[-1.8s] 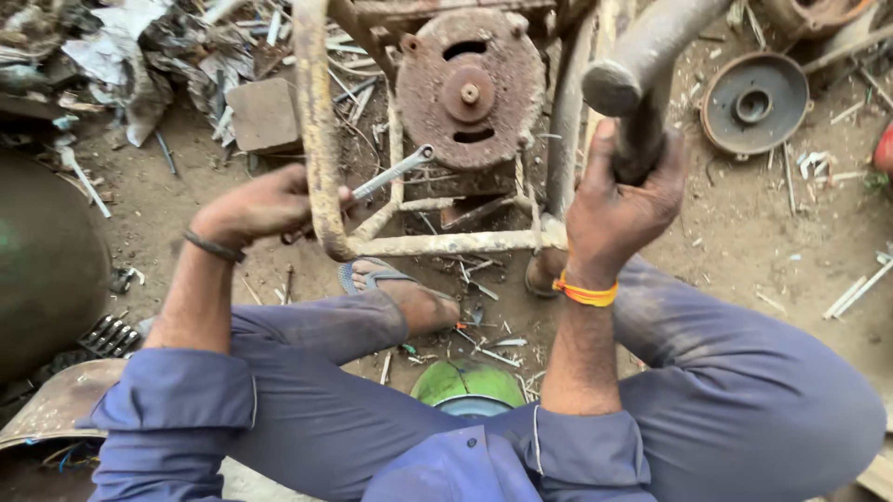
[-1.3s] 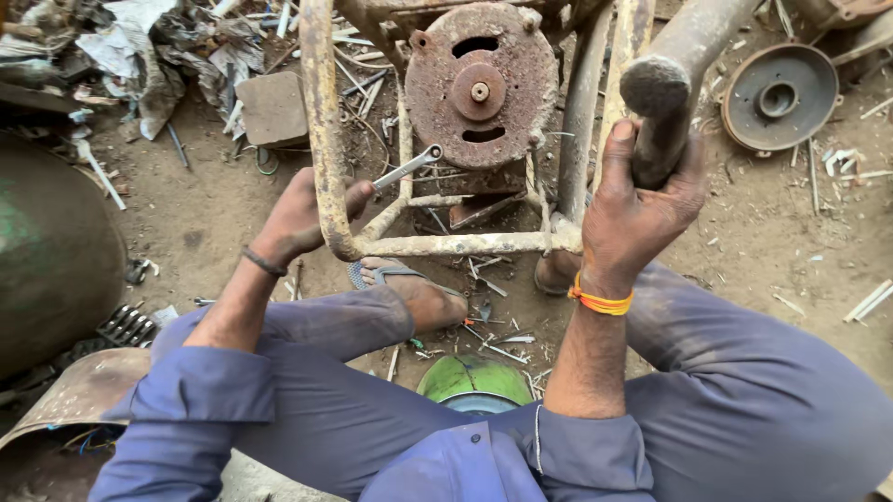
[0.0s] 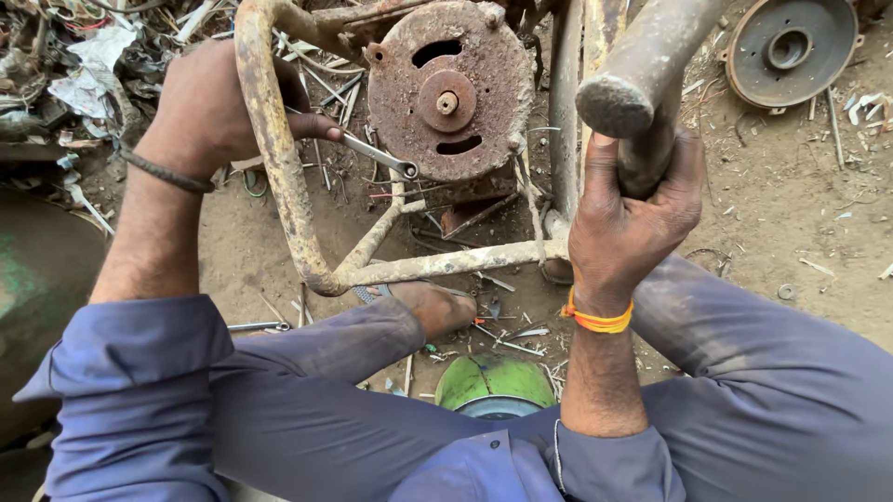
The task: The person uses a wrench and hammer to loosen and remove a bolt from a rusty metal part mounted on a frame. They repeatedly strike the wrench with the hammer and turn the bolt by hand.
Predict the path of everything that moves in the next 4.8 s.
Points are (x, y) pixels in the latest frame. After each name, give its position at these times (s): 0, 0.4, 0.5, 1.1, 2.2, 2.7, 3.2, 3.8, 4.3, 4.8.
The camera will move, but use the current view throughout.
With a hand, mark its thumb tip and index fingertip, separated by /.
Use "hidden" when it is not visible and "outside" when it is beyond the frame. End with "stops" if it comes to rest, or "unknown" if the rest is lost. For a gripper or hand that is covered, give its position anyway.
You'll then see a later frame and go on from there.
silver ring wrench: (349, 141) (346, 147) (341, 146) (328, 148) hidden (334, 150) (342, 168) (358, 138) (346, 186) (358, 191)
metal hammer: (647, 105) (642, 101) (640, 94) (634, 71) (635, 74) (641, 75) (640, 80) (655, 71) (637, 71) (640, 62)
left hand: (335, 138)/(289, 108) (321, 142)/(270, 125) (305, 125)/(271, 114) (72, 161)/(157, 147) (276, 178)/(277, 213) (315, 149)/(273, 121) (331, 174)/(285, 157) (337, 135)/(288, 91) (305, 197)/(304, 209) (333, 216)/(340, 218)
right hand: (603, 128)/(623, 154) (604, 126)/(629, 147) (603, 124)/(630, 144) (600, 110)/(635, 117) (595, 109)/(631, 115) (601, 113)/(633, 123) (601, 117)/(630, 136) (613, 113)/(644, 121) (599, 109)/(636, 115) (600, 104)/(630, 121)

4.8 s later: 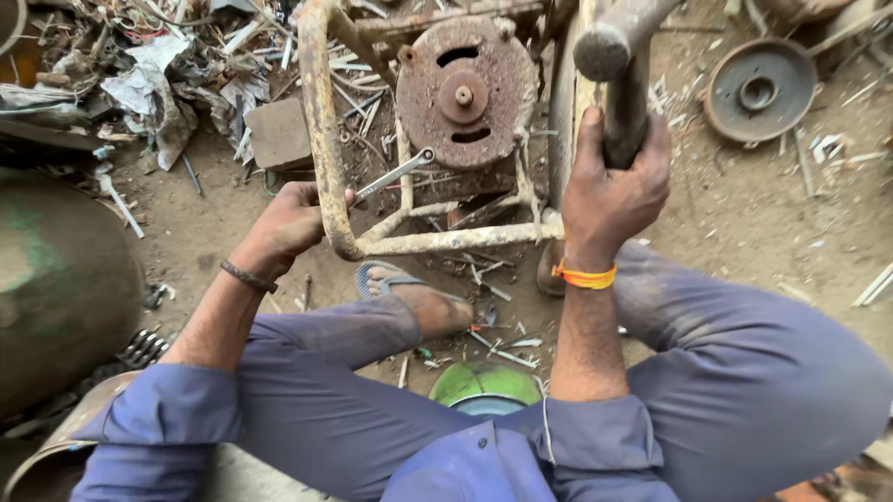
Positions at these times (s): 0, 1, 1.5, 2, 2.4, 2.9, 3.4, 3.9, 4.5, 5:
silver ring wrench: (374, 187) (371, 138) (365, 154) (359, 188) (377, 211) (380, 204) (358, 164) (372, 133) (366, 164) (375, 205)
left hand: (350, 206)/(356, 211) (350, 129)/(311, 109) (336, 146)/(308, 149) (253, 196)/(309, 194) (300, 225)/(356, 225) (357, 221)/(368, 223) (310, 165)/(299, 177) (351, 122)/(357, 61) (338, 165)/(316, 176) (289, 206)/(357, 216)

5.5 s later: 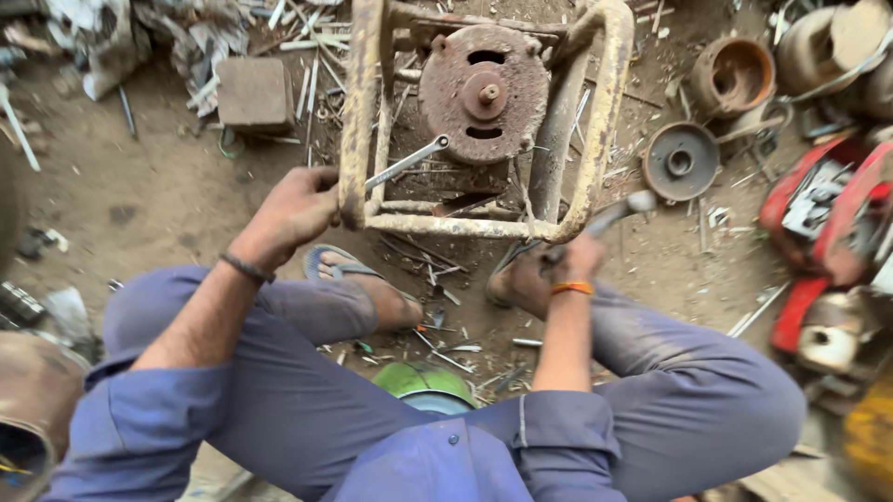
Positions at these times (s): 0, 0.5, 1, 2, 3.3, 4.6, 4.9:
silver ring wrench: (391, 172) (402, 164) (418, 150) (525, 93) (505, 80) (482, 158) (527, 118)
metal hammer: (603, 223) (458, 260) (454, 286) stops
tubular frame with rusty motor: (483, 112) (480, 108) (474, 107) (478, 106) (458, 93) (504, 64) (506, 49)
left hand: (354, 188)/(360, 189) (364, 187)/(366, 184) (367, 174)/(380, 173) (436, 26)/outside (447, 141)/(455, 179) (523, 171)/(511, 213) (548, 142)/(524, 189)
right hand: (575, 216)/(575, 229) (438, 266)/(457, 270) (425, 207)/(409, 210) (519, 98)/(511, 93) (573, 99)/(576, 55) outside (639, 36)/outside

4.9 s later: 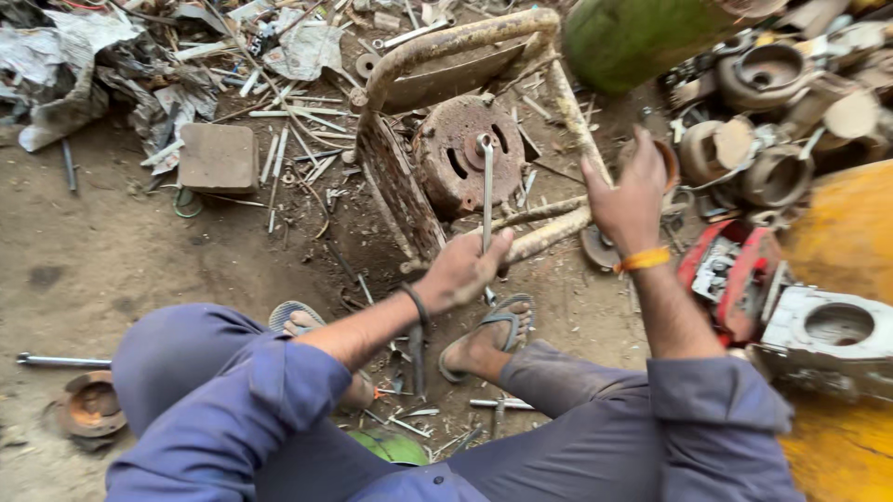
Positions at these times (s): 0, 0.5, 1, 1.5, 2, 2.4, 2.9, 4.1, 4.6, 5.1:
silver ring wrench: (488, 209) (444, 237) (409, 308) (433, 252) (463, 240) (460, 256) (435, 249) (422, 264) (417, 250) (410, 232)
tubular frame with rusty motor: (472, 153) (459, 175) (372, 250) (409, 209) (433, 203) (437, 213) stops
left hand: (507, 231)/(485, 269) (472, 256)/(465, 289) (436, 323)/(441, 336) (442, 291)/(433, 310) (480, 276)/(463, 291) (453, 278)/(438, 283) (426, 249)/(399, 281) (413, 276)/(393, 295) (399, 259)/(386, 273) (387, 232)/(366, 238)
right hand: (578, 152)/(635, 112) (587, 218)/(554, 215) (506, 268)/(484, 267) (542, 262)/(515, 266) (556, 249)/(562, 287) (545, 235)/(545, 221) (492, 220)/(483, 225) (472, 212)/(467, 214) (476, 223)/(471, 222) (470, 227)/(466, 227)

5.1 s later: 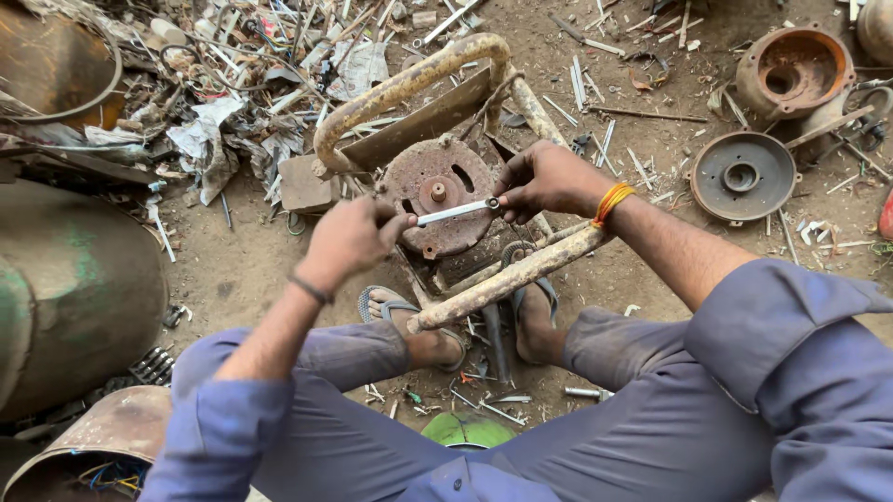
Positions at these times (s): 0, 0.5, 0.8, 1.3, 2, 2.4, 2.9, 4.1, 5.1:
silver ring wrench: (438, 216) (454, 253) (451, 247) (435, 211) (436, 212) (431, 220) (443, 253) (460, 230) (468, 255)
left hand: (411, 219)/(399, 229) (443, 286)/(423, 301) (426, 257)/(424, 271) (411, 209)/(400, 217) (414, 214)/(399, 226) (391, 229)/(370, 246) (424, 272)/(403, 308) (432, 238)/(424, 241) (460, 271)/(446, 294)

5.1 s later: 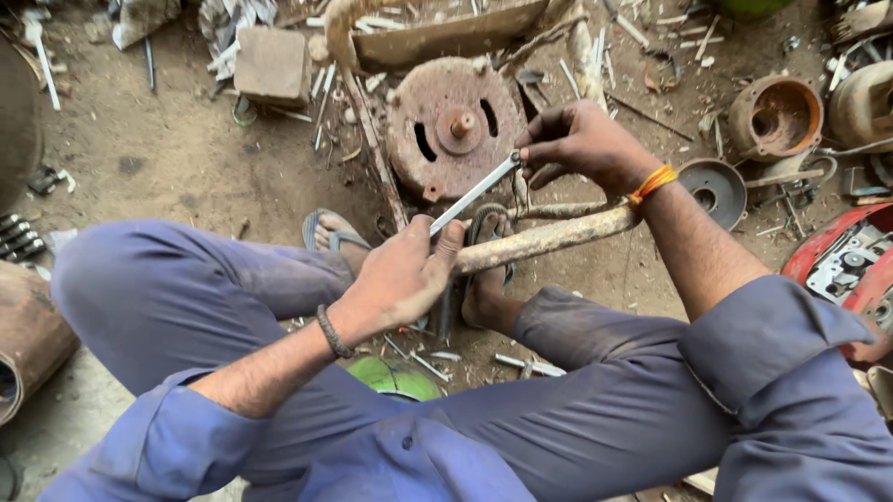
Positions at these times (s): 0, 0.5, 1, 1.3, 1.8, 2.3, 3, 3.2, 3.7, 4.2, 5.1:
silver ring wrench: (462, 204) (461, 190) (459, 187) (453, 188) (456, 150) (451, 160) (455, 164) (452, 148) (454, 147) (454, 161) (464, 138)
left hand: (457, 218)/(427, 239) (441, 201)/(433, 203) (440, 200)/(427, 213) (431, 195)/(418, 199) (427, 149)/(403, 152) (426, 145)/(404, 175) (429, 169)/(419, 175) (423, 145)/(408, 158) (433, 140)/(408, 151) (435, 150)/(411, 184) (444, 139)/(407, 142)

